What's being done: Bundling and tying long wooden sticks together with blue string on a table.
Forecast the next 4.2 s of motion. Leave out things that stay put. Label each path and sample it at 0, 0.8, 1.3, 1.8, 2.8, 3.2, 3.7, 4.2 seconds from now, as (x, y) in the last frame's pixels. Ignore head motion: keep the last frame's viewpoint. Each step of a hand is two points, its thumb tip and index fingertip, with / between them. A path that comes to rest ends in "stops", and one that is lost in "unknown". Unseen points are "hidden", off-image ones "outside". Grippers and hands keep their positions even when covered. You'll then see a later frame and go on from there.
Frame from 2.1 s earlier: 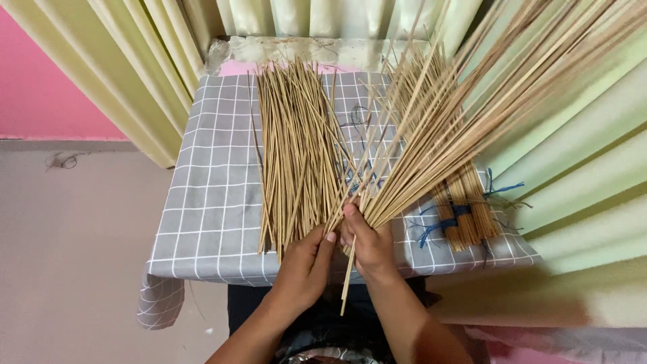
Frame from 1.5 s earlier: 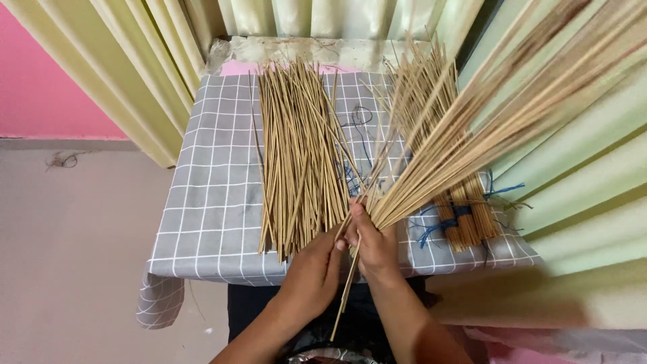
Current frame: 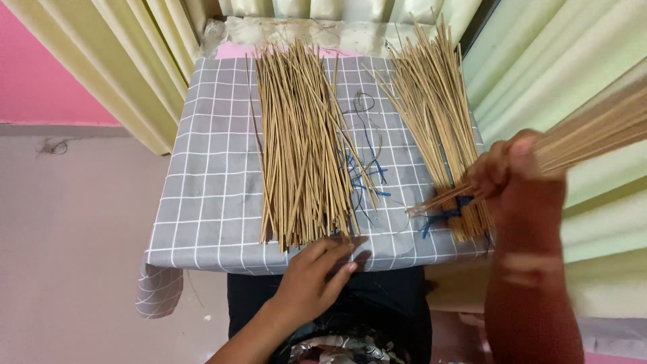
bundle of long wooden sticks: (586, 140) (423, 74) (103, 76) (129, 86) (149, 189) (154, 185) (143, 218) (156, 262)
left hand: (354, 267)/(354, 245) (350, 212)/(346, 173) (236, 137)/(225, 166) (230, 166)/(224, 187) (283, 241)/(271, 264) (288, 253)/(282, 251) (286, 267)/(279, 257) (297, 256)/(302, 233)
right hand: (507, 139)/(510, 167) (374, 188)/(378, 201) (323, 236)/(322, 203) (397, 236)/(392, 229) (295, 292)/(298, 286) (295, 288)/(305, 287) (292, 295)/(298, 289) (323, 262)/(311, 244)

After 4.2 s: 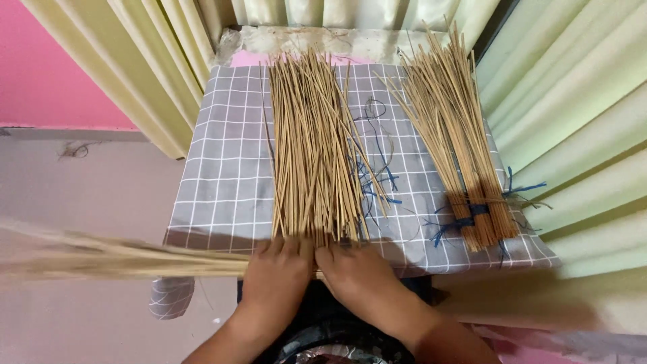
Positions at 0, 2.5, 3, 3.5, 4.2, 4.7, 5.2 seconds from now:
bundle of long wooden sticks: (167, 263) (178, 279) (171, 274) (211, 212) (248, 230) (260, 225) (250, 226)
blue string: (382, 165) (496, 94) hidden hidden (346, 116) (331, 185) (340, 140)
left hand: (305, 260)/(310, 236) (257, 246)/(240, 260) (255, 238)/(233, 255) (306, 219)/(300, 174) (337, 242)/(319, 208) (362, 242)/(338, 196) (327, 208)/(323, 207)
right hand: (330, 266)/(318, 248) (618, 93)/(613, 83) unknown

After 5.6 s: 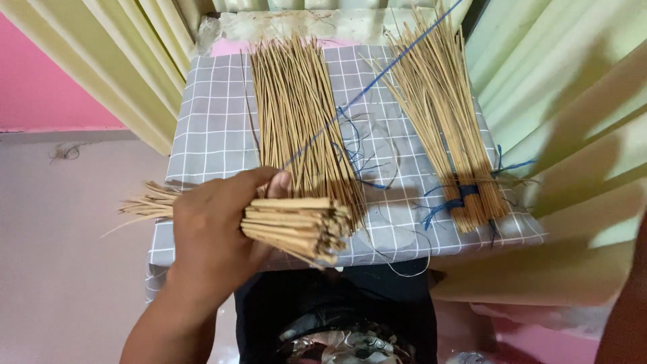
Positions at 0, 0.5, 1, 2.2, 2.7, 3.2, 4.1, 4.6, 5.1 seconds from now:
bundle of long wooden sticks: (207, 210) (180, 204) (172, 249) (171, 266) (168, 265) (190, 227) (204, 208) (200, 198) (219, 210)
blue string: (359, 96) (390, 115) (396, 128) hidden hidden (421, 218) (319, 224) (310, 225) (358, 206)
left hand: (286, 185)/(284, 181) (244, 172)/(251, 157) (240, 213)/(241, 205) (235, 234)/(239, 221) (229, 244)/(237, 215) (274, 217)/(283, 188) (348, 272)/(321, 192) (329, 178)/(309, 190) (348, 214)/(334, 212)
right hand: (438, 40)/(427, 8) (446, 74)/(429, 44) (413, 132)/(416, 135) unknown

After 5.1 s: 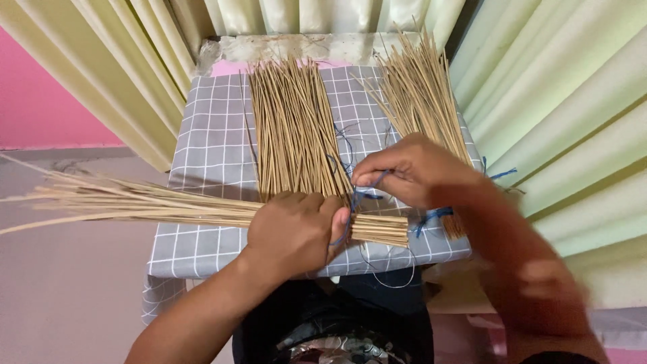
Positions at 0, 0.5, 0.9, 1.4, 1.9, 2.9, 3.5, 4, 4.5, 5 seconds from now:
bundle of long wooden sticks: (222, 211) (237, 214) (214, 205) (210, 205) (221, 201) (209, 196) (211, 180) (206, 182) (214, 190) (193, 196)
blue string: (352, 207) (312, 263) (320, 243) (311, 241) (324, 252) (310, 219) (323, 170) (324, 181) (334, 200) (311, 175)
left hand: (343, 215)/(330, 214) (339, 226)/(336, 224) (337, 199)/(323, 211) (327, 198)/(317, 209) (343, 212)/(330, 213) (326, 190)/(310, 200) (321, 158)/(308, 173) (317, 165)/(306, 179) (330, 191)/(315, 196) (308, 168)/(296, 185)
right hand: (361, 179)/(349, 187) (353, 218)/(338, 215) (365, 264)/(352, 259) (333, 244)/(328, 240) (363, 200)/(357, 204) (337, 244)/(326, 247) (340, 217)/(331, 214) (332, 224)/(330, 227) (352, 166)/(343, 166) (337, 247)/(328, 235)

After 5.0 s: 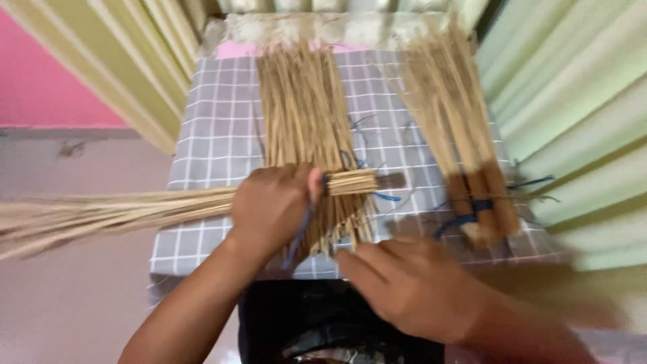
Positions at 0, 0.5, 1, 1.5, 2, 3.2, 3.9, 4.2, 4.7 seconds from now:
bundle of long wooden sticks: (192, 203) (200, 202) (208, 207) (195, 213) (183, 225) (358, 174) stops
blue string: (325, 184) (323, 198) (351, 223) (334, 204) (324, 212) (371, 247) (362, 250) (366, 246) (358, 247)
left hand: (321, 174)/(306, 192) (313, 185)/(302, 202) (348, 213)/(332, 213) (330, 192)/(313, 202) (324, 199)/(306, 214) (378, 236)/(369, 248) (360, 245)/(361, 254) (363, 254)/(364, 243) (347, 235)/(348, 239)
right hand: (352, 273)/(341, 257) (343, 212)/(339, 227) (388, 178)/(378, 172) (346, 273)/(337, 267) (336, 254)/(334, 254) (385, 250)/(375, 251) (375, 249)/(367, 255) (374, 244)/(367, 247) (370, 243)/(371, 232)

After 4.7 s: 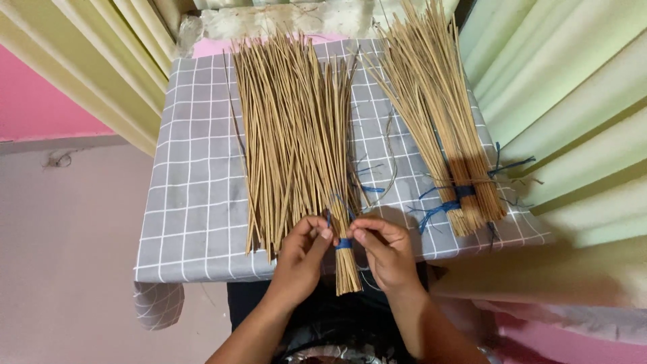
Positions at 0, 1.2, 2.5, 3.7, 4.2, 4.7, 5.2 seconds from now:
bundle of long wooden sticks: (336, 172) (333, 180) (343, 177) (429, 117) (409, 122) (399, 135) (399, 135)
blue string: (344, 243) (341, 248) (355, 238) (430, 204) (413, 199) (427, 196) (427, 196)
left hand: (330, 232)/(331, 236) (333, 243)/(343, 237) (322, 239)/(330, 238) (308, 270)/(315, 262) (311, 273)/(317, 267) (290, 269)/(297, 261) (276, 267)/(281, 257)
right hand: (356, 238)/(357, 227) (351, 246)/(342, 241) (393, 245)/(406, 243) (447, 191)/(437, 168) (414, 183)/(412, 173) (398, 250)/(384, 228) (391, 303)/(402, 255)

